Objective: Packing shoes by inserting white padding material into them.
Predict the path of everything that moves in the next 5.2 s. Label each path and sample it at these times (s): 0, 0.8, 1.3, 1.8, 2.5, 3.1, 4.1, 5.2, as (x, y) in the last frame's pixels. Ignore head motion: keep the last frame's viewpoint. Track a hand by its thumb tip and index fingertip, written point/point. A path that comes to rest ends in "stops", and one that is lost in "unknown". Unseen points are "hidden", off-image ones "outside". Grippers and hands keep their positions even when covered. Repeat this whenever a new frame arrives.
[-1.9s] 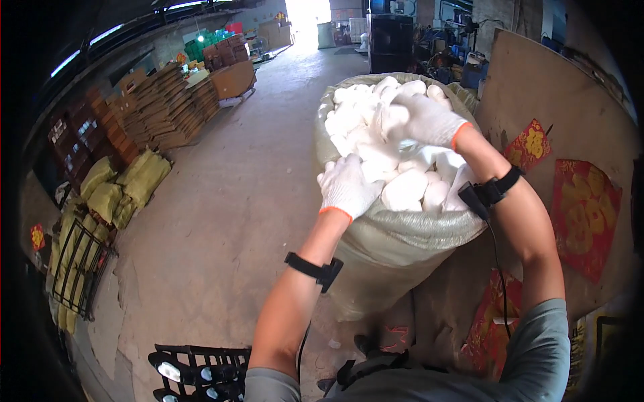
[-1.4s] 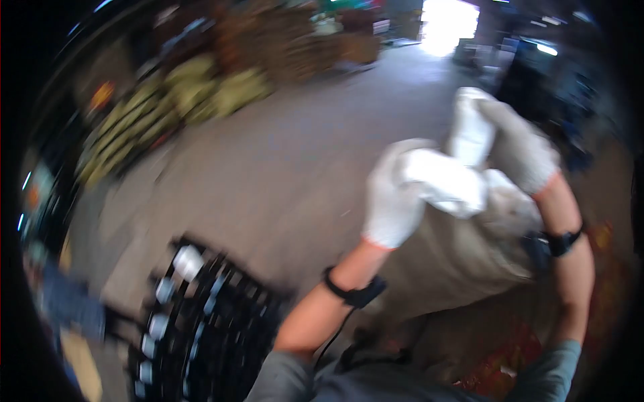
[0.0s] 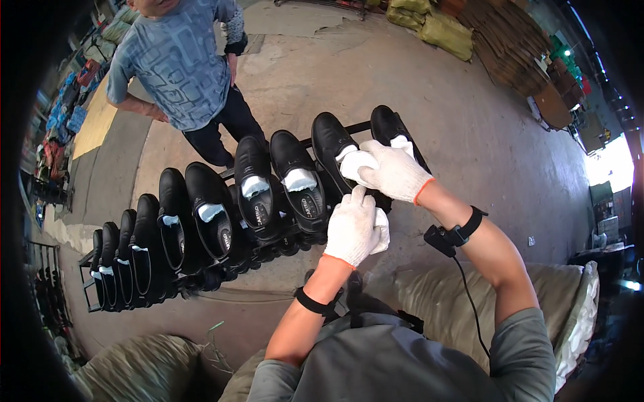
white shoe padding insert: (357, 166) (348, 159) (371, 163) (350, 169) (356, 181) (363, 174) stops
white shoe padding insert: (380, 229) (387, 242) (386, 236) (402, 244) (403, 237) (367, 235) (308, 214) (314, 185)
left hand: (372, 225)/(368, 206) (380, 236)/(377, 214) (378, 233)/(373, 215) (394, 240)/(389, 218) (399, 234)/(391, 213) (345, 233)/(342, 215) (327, 218)/(311, 211) (303, 185)/(302, 166)
right hand: (364, 171)/(370, 158) (347, 170)/(360, 143) (353, 149)/(351, 146) (351, 167)/(353, 155) (351, 171)/(359, 160) (364, 168)/(363, 145) (323, 213)/(311, 171) (308, 195)/(315, 166)

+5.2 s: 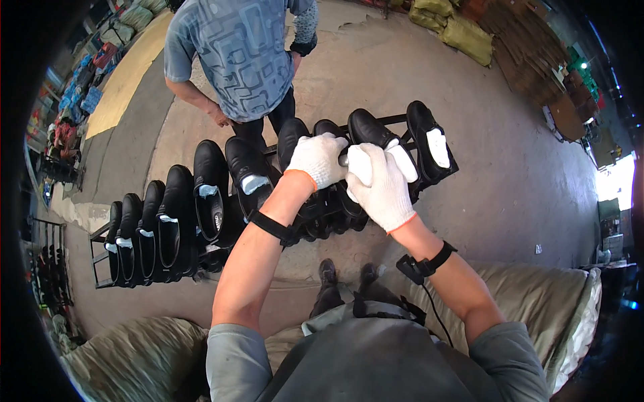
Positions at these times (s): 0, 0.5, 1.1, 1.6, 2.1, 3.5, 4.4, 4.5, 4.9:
white shoe padding insert: (360, 165) (353, 169) (346, 171) (354, 180) (358, 180) hidden (351, 173) stops
white shoe padding insert: hidden hidden hidden hidden hidden hidden (592, 316) (556, 290) (322, 205)
white shoe padding insert: hidden hidden hidden hidden hidden hidden (579, 322) (540, 314) (302, 267)
left hand: (344, 166)/(343, 148) (339, 165)/(341, 145) (337, 161)/(339, 144) (340, 157)/(343, 146) (345, 156)/(346, 145) (559, 348)/(573, 345) (571, 346)/(589, 318) (535, 331)/(555, 299) (303, 247)/(309, 221)
right hand: (353, 174)/(363, 147) (348, 175)/(352, 155) (349, 180)/(351, 162) (350, 168)/(357, 162) (353, 162)/(361, 158) (555, 373)/(563, 373) (586, 330)/(596, 322) (567, 291)/(566, 279) (331, 246)/(325, 196)

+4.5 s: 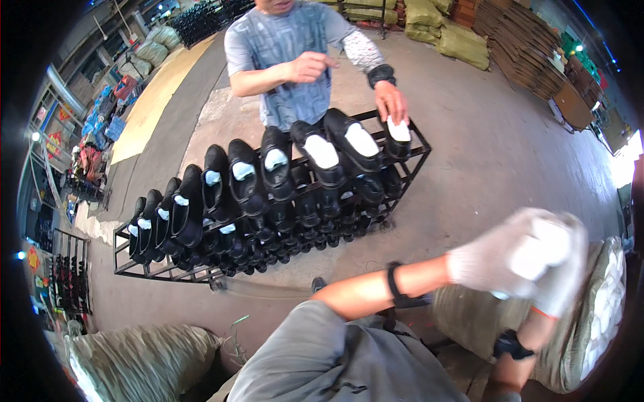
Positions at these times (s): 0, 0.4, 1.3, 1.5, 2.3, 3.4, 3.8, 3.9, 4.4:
white shoe padding insert: (552, 236) (297, 163) (298, 157) (296, 159) (288, 161) (293, 163) (274, 164) stops
white shoe padding insert: (529, 257) (274, 211) (269, 172) (270, 167) (264, 164) (223, 204) (243, 193) (251, 188) (243, 171)
left hand: (529, 280)/(544, 234) (271, 189)/(284, 179) (275, 138)/(282, 148) (271, 136)/(278, 143) (252, 139)/(258, 142) (216, 184)/(233, 182) (250, 200)/(242, 189) (257, 203)/(246, 186) (268, 213)/(254, 197)
right hand: (566, 235)/(562, 222) (300, 198)/(295, 159) (294, 166)/(293, 142) (292, 167)/(292, 145) (286, 166)/(291, 157) (287, 189)/(287, 160) (255, 223)/(233, 186) (250, 208)/(241, 172) (243, 179)/(242, 154)

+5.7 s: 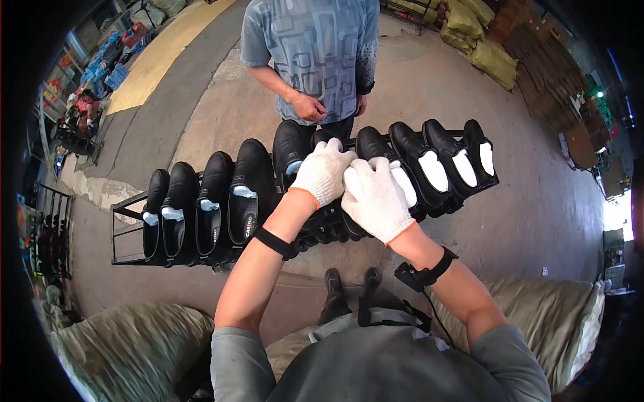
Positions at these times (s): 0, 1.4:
left hand: (343, 174)/(352, 156) (521, 275)/(526, 263)
right hand: (353, 191)/(353, 179) (590, 340)/(602, 336)

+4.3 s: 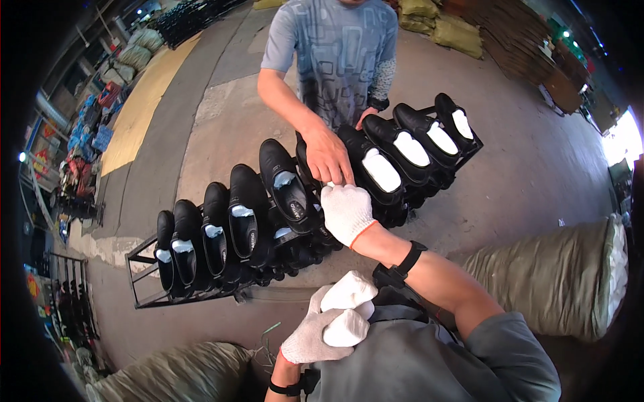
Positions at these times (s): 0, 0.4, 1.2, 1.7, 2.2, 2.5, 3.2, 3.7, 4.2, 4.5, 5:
white shoe padding insert: (347, 290) (348, 287) (357, 278) (359, 272) (348, 250) (327, 216) (327, 218) (297, 218) (296, 193) (286, 188) (291, 195)
white shoe padding insert: (345, 329) (344, 324) (354, 317) (357, 311) (349, 295) (330, 274) (328, 268) (325, 265) (335, 243) stops
white shoe padding insert: (364, 310) (363, 306) (374, 298) (375, 291) (376, 276) (347, 246) (332, 243) hidden hidden hidden hidden
left hand: (351, 351)/(356, 312) (348, 348)/(353, 307) (358, 341)/(361, 297) (362, 334)/(364, 293) (356, 320)/(358, 270) (343, 303)/(335, 255) (336, 291)/(331, 252) (335, 291)/(330, 243) (336, 264)/(324, 223) (337, 266)/(326, 235) (335, 262)/(324, 234)
right hand: (327, 200)/(332, 199) (357, 189)/(377, 171) (360, 193)/(376, 172) (360, 197)/(370, 171) (354, 260)/(338, 233) (335, 210)/(326, 192) (323, 206)/(306, 202) (304, 232)/(306, 201) (291, 199)/(296, 176) (285, 195)/(299, 171) (294, 205)/(299, 178)

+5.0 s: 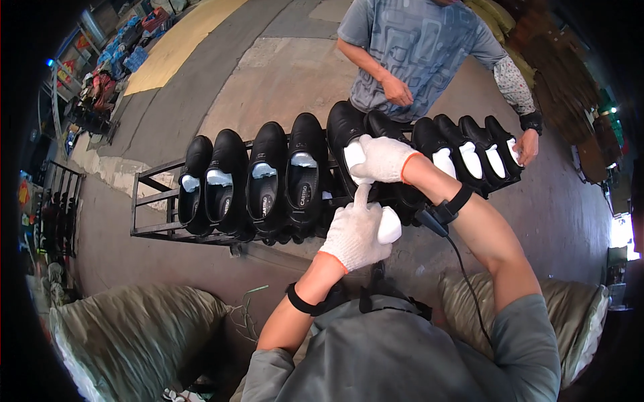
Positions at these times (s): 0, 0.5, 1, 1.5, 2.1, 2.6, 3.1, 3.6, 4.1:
white shoe padding insert: (388, 225) (395, 225) (328, 220) (311, 193) (298, 175) (303, 182) (314, 172) (311, 168) (317, 183)
left hand: (384, 240)/(380, 209) (389, 243)/(382, 209) (329, 210)/(335, 200) (313, 219)/(305, 208) (324, 220)/(312, 209) (327, 224)/(314, 212) (324, 233)/(312, 209) (333, 232)/(320, 210) (331, 236)/(318, 208)
right hand: (358, 171)/(366, 147) (354, 170)/(364, 149) (333, 264)/(319, 202) (311, 212)/(303, 170) (294, 191)/(302, 169) (305, 194)/(305, 189) (310, 181)/(320, 151) (307, 183)/(319, 160) (316, 183)/(323, 175)

